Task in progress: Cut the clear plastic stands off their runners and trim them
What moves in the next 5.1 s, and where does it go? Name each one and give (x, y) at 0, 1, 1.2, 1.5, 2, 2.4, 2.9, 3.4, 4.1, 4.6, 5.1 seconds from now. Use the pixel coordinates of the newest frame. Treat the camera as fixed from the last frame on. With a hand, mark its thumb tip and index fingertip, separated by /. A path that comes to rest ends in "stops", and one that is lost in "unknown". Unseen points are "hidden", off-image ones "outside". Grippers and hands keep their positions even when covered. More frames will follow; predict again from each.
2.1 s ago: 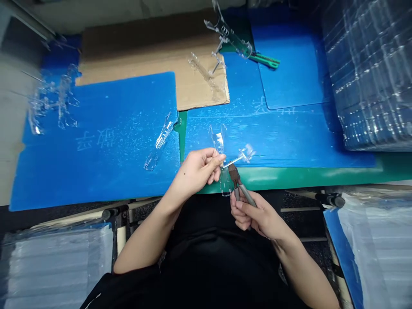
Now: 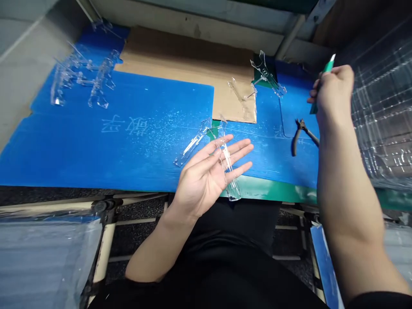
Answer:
green utility knife: (323, 82) (263, 211) (272, 201) (281, 214) (277, 224) (273, 222) (280, 216) (288, 210) (280, 234) (277, 237) (277, 213)
clear plastic stand: (227, 160) (234, 166) (251, 186) (257, 204) (258, 211) (257, 212) (258, 218) (262, 215) (273, 230) stops
left hand: (225, 150)/(236, 137) (225, 147)/(233, 149) (240, 187)/(248, 186) (253, 211)/(260, 206) (256, 213)/(259, 212) (255, 214)/(259, 213) (256, 219)/(259, 219) (253, 216)/(258, 219) (267, 231)/(264, 240) (266, 233)/(260, 241) (261, 222)/(265, 232)
right hand: (322, 71)/(322, 78) (263, 203)/(252, 198) (273, 203)/(263, 206) (279, 219)/(267, 201) (282, 233)/(271, 204) (283, 232)/(268, 205) (286, 213)/(271, 190) (281, 216)/(278, 207) (284, 239)/(276, 215) (281, 243)/(273, 217) (280, 220)/(267, 205)

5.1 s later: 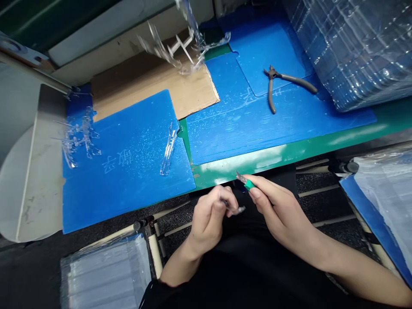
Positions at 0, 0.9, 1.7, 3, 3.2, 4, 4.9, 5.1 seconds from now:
green utility knife: (248, 185) (280, 188) (213, 206) (206, 194) (224, 188) (243, 190) (248, 176) (242, 194)
clear plastic stand: (229, 204) (213, 180) (163, 205) hidden hidden hidden hidden hidden
clear plastic stand: (169, 149) (169, 149) (169, 149) (169, 149) (173, 142) (208, 192) (219, 202) (228, 204)
left hand: (222, 201)/(237, 208) (205, 160)/(207, 154) (134, 216)/(134, 202) (111, 212)/(111, 207) (173, 144)/(167, 146) (212, 195)/(218, 192) (227, 209)/(231, 205) (224, 207)/(237, 211)
right hand: (252, 190)/(236, 180) (255, 185)/(251, 184) (197, 217)/(208, 209) (205, 198)/(205, 198) (225, 193)/(223, 193) (245, 193)/(235, 187) (249, 180)/(239, 174) (246, 199)/(231, 182)

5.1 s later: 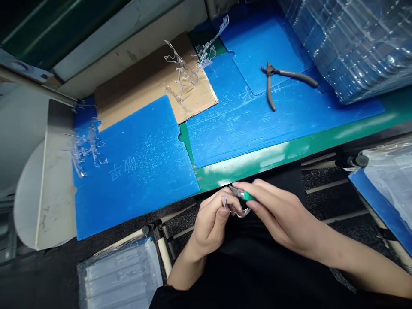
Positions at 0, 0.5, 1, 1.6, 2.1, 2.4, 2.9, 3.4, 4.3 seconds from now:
green utility knife: (245, 196) (248, 210) (249, 212) (256, 186) (270, 191) (278, 190) (286, 222) (264, 207) (257, 205)
clear plastic stand: (232, 206) (233, 207) (235, 209) (230, 200) (206, 179) (210, 177) (241, 204) (211, 195) (212, 194)
left hand: (227, 210)/(241, 213) (230, 209)/(243, 218) (232, 212)/(243, 220) (227, 202)/(241, 206) (192, 175)/(187, 162) (192, 180)/(184, 163) (257, 207)/(266, 195) (228, 206)/(233, 191) (234, 207)/(234, 193)
right hand: (250, 200)/(233, 184) (257, 212)/(235, 191) (259, 215)/(238, 191) (260, 192)/(247, 172) (250, 186)/(248, 191) (258, 181)/(254, 187) (268, 213)/(261, 215) (267, 213)/(257, 209) (260, 210)/(255, 206)

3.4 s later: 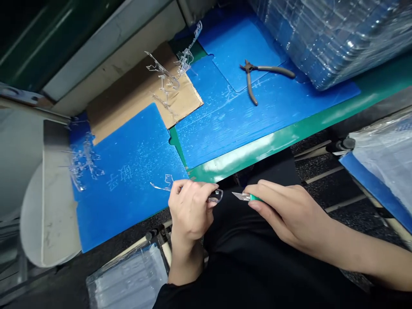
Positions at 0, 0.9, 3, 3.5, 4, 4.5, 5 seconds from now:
grey-handled cutting pliers: (257, 75) (257, 75) (257, 75) (257, 75) (256, 75) (220, 181) (204, 190)
green utility knife: (250, 197) (245, 197) hidden (263, 82) (224, 87) stops
clear plastic stand: (162, 70) (162, 70) (162, 70) (162, 70) (154, 107) (144, 159) (169, 174)
clear plastic stand: (165, 106) (165, 106) (165, 106) (165, 106) (171, 114) (179, 124) (213, 140)
clear plastic runner: (164, 88) (164, 88) (164, 88) (164, 88) (167, 114) (170, 144) (200, 161)
left hand: (214, 199)/(219, 185) (220, 200)/(221, 187) (266, 179)/(274, 177) (148, 68)/(144, 83) unknown

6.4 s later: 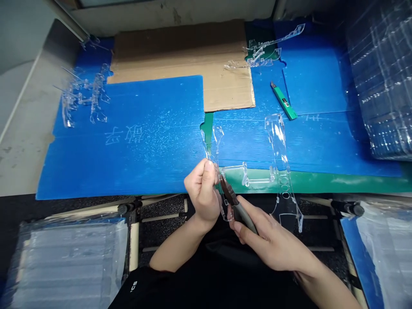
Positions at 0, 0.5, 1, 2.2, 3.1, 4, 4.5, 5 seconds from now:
grey-handled cutting pliers: (236, 206) (246, 188) (269, 214) (247, 193) (253, 196) (303, 213) (321, 148) (346, 97)
clear plastic stand: (217, 173) (230, 163) (197, 139) (191, 136) stops
clear plastic stand: (281, 167) (287, 158) (286, 151) (233, 161) (243, 166) (253, 147) stops
clear plastic runner: (246, 176) (255, 161) (261, 151) (257, 165) (267, 168) (293, 158) outside hidden
left hand: (209, 159)/(211, 186) (228, 146)/(224, 170) (221, 116)/(219, 113) (236, 155)/(230, 171) (244, 158)/(238, 176) (280, 162)/(278, 150) outside (262, 140)/(252, 149)
right hand: (232, 220)/(229, 222) (239, 203)/(239, 208) (263, 225)/(257, 228) (241, 205)/(243, 210) (248, 210)/(246, 211) (299, 223)/(286, 225) (308, 156)/(310, 149) (292, 90)/(306, 87)

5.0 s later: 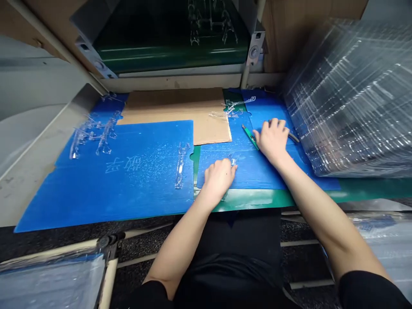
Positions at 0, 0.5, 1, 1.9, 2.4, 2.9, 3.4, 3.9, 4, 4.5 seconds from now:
grey-handled cutting pliers: (290, 136) (275, 131) stops
green utility knife: (250, 137) (251, 159) (239, 200) (247, 209) (241, 211) (250, 197) (246, 218) (247, 222) stops
clear plastic stand: (230, 169) (209, 174) (204, 174) (215, 200) (219, 202) (225, 207) (233, 213) (236, 218) stops
left hand: (237, 165)/(230, 172) (212, 152)/(204, 168) (205, 157)/(201, 167) (221, 204)/(226, 203) (226, 207)/(229, 205) (231, 214)/(234, 214) (227, 214)/(236, 225) (233, 219)/(238, 232) stops
right hand: (255, 131)/(265, 129) (246, 154)/(246, 156) (224, 199)/(222, 197) (249, 215)/(241, 205) (246, 217)/(238, 207) (252, 201)/(244, 192) (253, 223)/(240, 203) (255, 227)/(240, 202) (255, 228)/(241, 203) (254, 229)/(240, 206)

